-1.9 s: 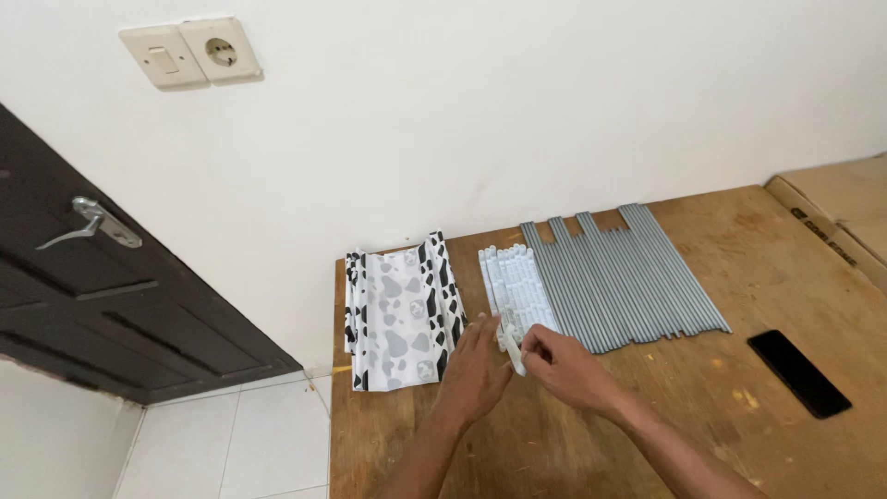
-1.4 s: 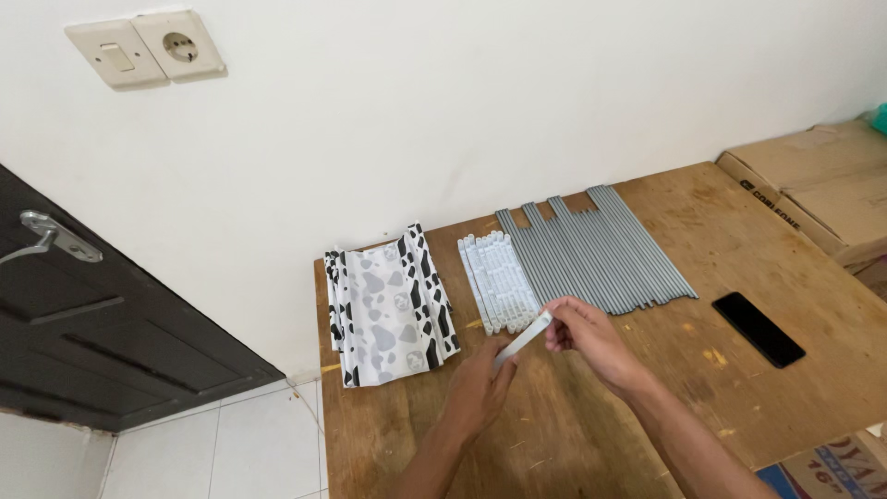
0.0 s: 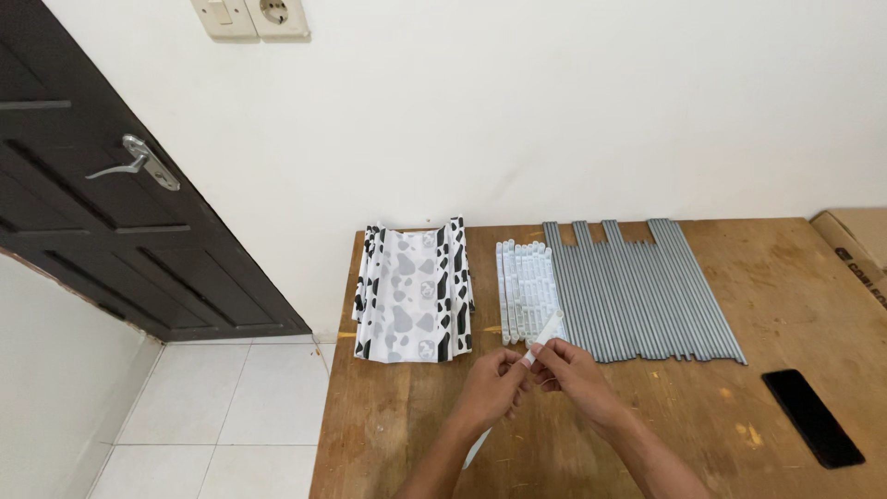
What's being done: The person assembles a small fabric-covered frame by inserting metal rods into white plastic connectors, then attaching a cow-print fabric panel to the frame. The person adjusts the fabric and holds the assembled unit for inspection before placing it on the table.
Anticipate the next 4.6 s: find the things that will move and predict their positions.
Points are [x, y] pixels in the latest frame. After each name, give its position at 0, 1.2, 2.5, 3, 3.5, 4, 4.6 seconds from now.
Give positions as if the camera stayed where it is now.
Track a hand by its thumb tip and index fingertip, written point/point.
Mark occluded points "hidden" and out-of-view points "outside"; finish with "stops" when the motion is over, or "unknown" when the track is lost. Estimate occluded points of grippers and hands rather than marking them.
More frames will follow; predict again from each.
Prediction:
white plastic connector bar: [516, 385] [508, 397] [516, 403] [480, 394] [489, 376] stops
gray metal rod: [560, 292] [560, 292] [560, 292] [560, 292] [562, 294] [568, 322] [567, 315]
left hand: [524, 361]/[526, 370] [516, 367]/[523, 367] [511, 384]/[512, 395] [478, 371]/[491, 381] [482, 362]/[499, 371] [486, 360]/[502, 367] [484, 349]/[500, 357]
right hand: [537, 347]/[534, 365] [535, 349]/[527, 363] [534, 401]/[520, 399] [602, 372]/[600, 363] [575, 393]/[575, 355] [579, 434]/[583, 392] [574, 395]/[590, 410]

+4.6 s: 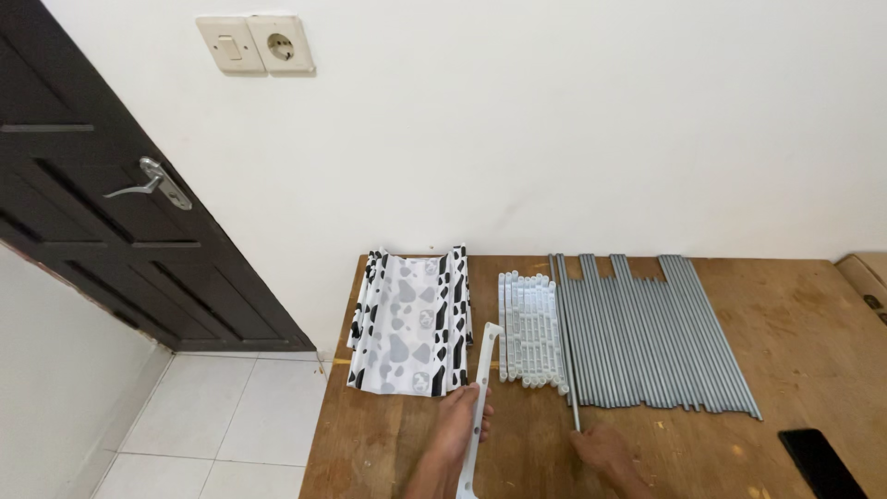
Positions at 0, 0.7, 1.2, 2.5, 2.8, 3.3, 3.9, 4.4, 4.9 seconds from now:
white plastic connector bar: [478, 410] [480, 419] [474, 418] [392, 402] [377, 406] [367, 401] [383, 391] [394, 437] [418, 445]
gray metal rod: [567, 351] [593, 288] [636, 333] [513, 337] [507, 375] [512, 374] [509, 388] [474, 324] [495, 319]
left hand: [473, 387]/[490, 397] [475, 390]/[494, 398] [470, 389]/[484, 381] [395, 357]/[407, 377] [390, 359]/[394, 383] [378, 351]/[388, 376] [391, 355]/[394, 372] [384, 393]/[397, 414] [410, 393]/[420, 414]
right hand: [572, 437]/[589, 454] [552, 397]/[553, 383] [498, 384]/[504, 378] [571, 331]/[633, 304] [550, 355]/[554, 318] [539, 384]/[539, 369] [541, 392]/[558, 423] [564, 326]/[586, 293] [558, 439]/[564, 423]

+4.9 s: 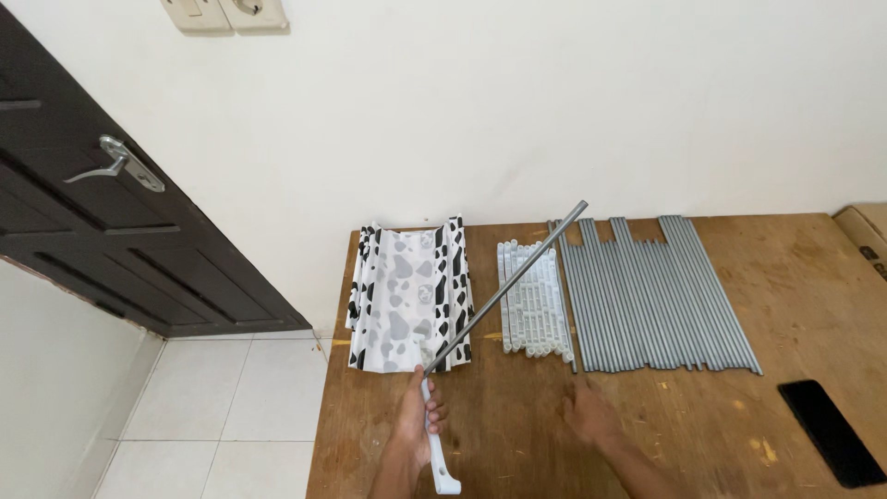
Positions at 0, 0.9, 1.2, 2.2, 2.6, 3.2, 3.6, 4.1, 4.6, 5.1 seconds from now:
white plastic connector bar: [430, 419] [433, 407] [433, 395] [422, 372] [414, 351] [431, 350] [431, 355] [376, 364] [391, 348] [397, 358]
gray metal rod: [503, 290] [521, 282] [515, 275] [473, 229] [465, 191] [512, 186] [538, 208] [472, 257] [524, 268] [552, 299]
gray metal rod: [561, 297] [563, 324] [570, 314] [519, 261] [531, 276] [568, 270] [564, 264] [491, 302] [541, 326] [543, 362]
left hand: [419, 368]/[430, 388] [424, 358]/[436, 381] [423, 351]/[435, 373] [404, 329]/[422, 347] [392, 307]/[412, 325] [410, 306]/[429, 324] [407, 308]/[429, 327] [358, 329]/[381, 344] [381, 302]/[405, 317] [390, 315]/[410, 338]
right hand: [566, 404]/[572, 389] [568, 394]/[581, 392] [577, 386]/[582, 395] [533, 290]/[527, 301] [528, 293]/[518, 316] [514, 298]/[500, 308] [495, 308]/[492, 317] [601, 229]/[629, 214] [496, 351]/[482, 333] [473, 367]/[494, 371]

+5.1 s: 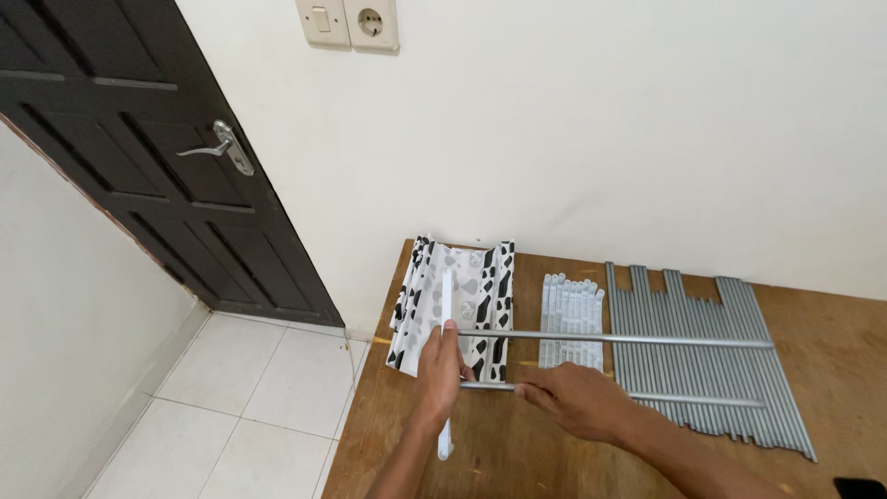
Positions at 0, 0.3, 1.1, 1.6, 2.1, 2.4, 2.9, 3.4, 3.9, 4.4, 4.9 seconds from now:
white plastic connector bar: [446, 365] [448, 375] [489, 425] [519, 433] [517, 425] [514, 420] [512, 415] [512, 419] [512, 414] [511, 422] [510, 440]
gray metal rod: [613, 338] [594, 344] [539, 325] [508, 363] [503, 373] hidden hidden hidden hidden hidden hidden
gray metal rod: [613, 395] [606, 399] [580, 365] [550, 395] [550, 409] [546, 407] [546, 402] [549, 404] [548, 401] [548, 406] [552, 407]
white plastic connector bar: [543, 326] [543, 326] [543, 326] [543, 326] [543, 326] [543, 326] [544, 331] [539, 348] [540, 346] [558, 307] [545, 278]
left hand: [447, 322]/[461, 348] [455, 336]/[467, 351] [447, 373]/[434, 386] [523, 300]/[528, 335] [517, 319]/[508, 359] [513, 321]/[504, 362] [517, 315]/[507, 355] [516, 319]/[506, 361] [513, 319]/[502, 358] [518, 320]/[504, 359] [515, 313]/[510, 352]
right hand: [521, 390]/[539, 398] [516, 394]/[524, 402] [614, 318]/[587, 345] [547, 369]/[533, 387] [573, 372]/[569, 371] [541, 393]/[541, 378] [547, 386]/[551, 383] [541, 407]/[541, 386] [526, 402]/[546, 387] [552, 368]/[548, 371] [547, 283]/[528, 287]

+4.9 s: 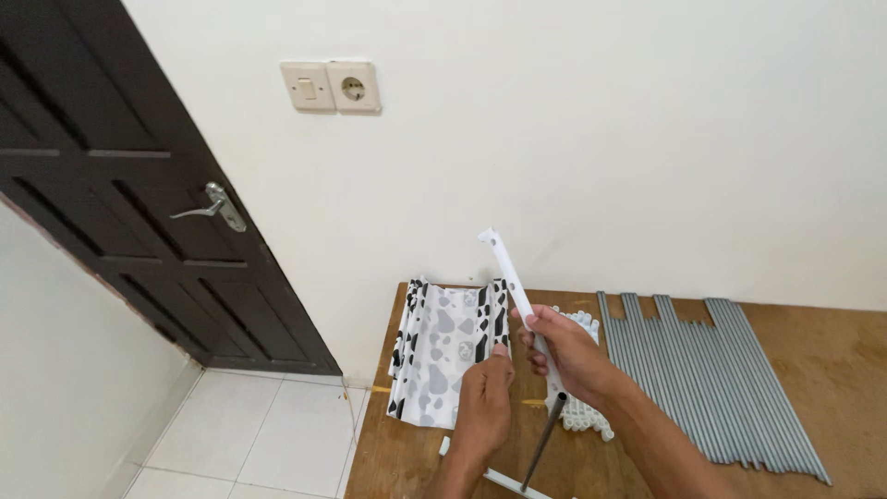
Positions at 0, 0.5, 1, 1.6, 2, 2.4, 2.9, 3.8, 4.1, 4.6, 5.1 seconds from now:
white plastic connector bar: [504, 481] [490, 484] [486, 485] [475, 494] [473, 494] [471, 496] [476, 492] [504, 492] [512, 497] stops
gray metal rod: [543, 442] [534, 439] [535, 440] [525, 445] [524, 440] [520, 448] [524, 443] [543, 435] [554, 456] stops
white plastic connector bar: [525, 313] [507, 341] [497, 373] [482, 385] [490, 378] [488, 379] [490, 377] [516, 382] [556, 410] stops
left hand: [500, 349]/[498, 389] [493, 350]/[503, 378] [495, 357]/[503, 381] [490, 355]/[513, 366] [498, 327]/[515, 358] [500, 329]/[515, 363] [501, 330]/[516, 365] [498, 347]/[509, 395] [519, 371]/[527, 416] [522, 375]/[537, 405] [521, 384]/[527, 391]
right hand: [529, 317]/[511, 321] [541, 344]/[521, 326] [542, 368]/[524, 353] [540, 380]/[517, 344] [549, 400]/[536, 352] [539, 399]/[544, 377] [548, 395]/[545, 358] [600, 392]/[591, 409] [612, 397]/[553, 411] [583, 391]/[579, 432] [575, 395]/[574, 430]

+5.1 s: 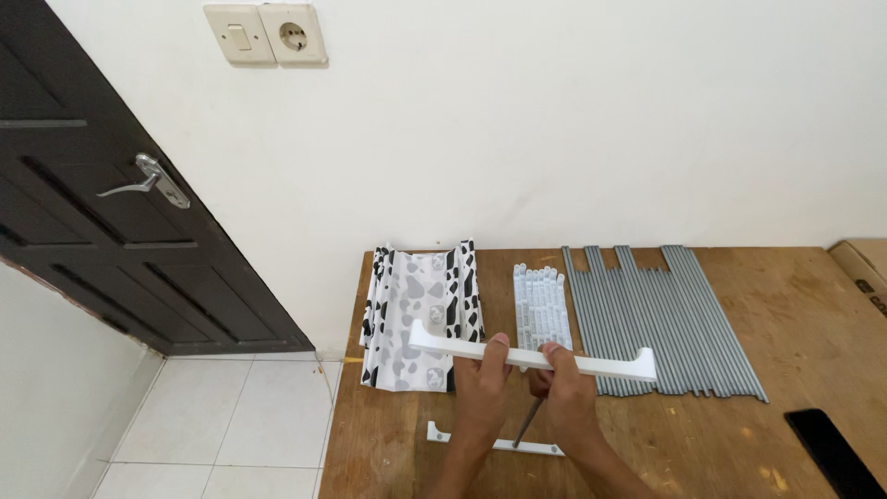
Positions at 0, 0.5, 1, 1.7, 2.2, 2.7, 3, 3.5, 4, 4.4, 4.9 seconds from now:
white plastic connector bar: [496, 444] [498, 441] [497, 443] [497, 448] [500, 457] [408, 462] [388, 469] [384, 473] [391, 473] [390, 480] [383, 470]
gray metal rod: hidden hidden hidden hidden hidden [511, 370] [512, 412] [496, 456] [495, 453] [496, 459] [493, 445]
gray metal rod: [534, 408] [535, 405] [536, 407] [534, 408] [536, 414] [547, 414] [532, 466] outside outside outside [494, 494]
white plastic connector bar: [532, 359] [534, 358] [532, 360] [529, 353] [529, 355] [645, 327] [640, 404] [604, 477] [602, 481] [601, 482] [599, 460]
left hand: [498, 342]/[505, 348] [519, 338]/[526, 361] [517, 342]/[522, 368] [487, 335]/[501, 350] [497, 334]/[505, 368] [415, 399]/[364, 399] [390, 432]/[407, 456] [389, 441]/[390, 450] [394, 451]/[391, 447] [395, 454]/[387, 462] [387, 440]/[388, 462]
right hand: [551, 347]/[552, 380] [549, 346]/[540, 371] [546, 348]/[544, 375] [558, 340]/[552, 379] [557, 344]/[559, 384] [672, 334]/[645, 372] [659, 414]/[631, 433] [605, 482]/outside [617, 496]/outside [603, 486]/[610, 486] [603, 470]/[603, 488]

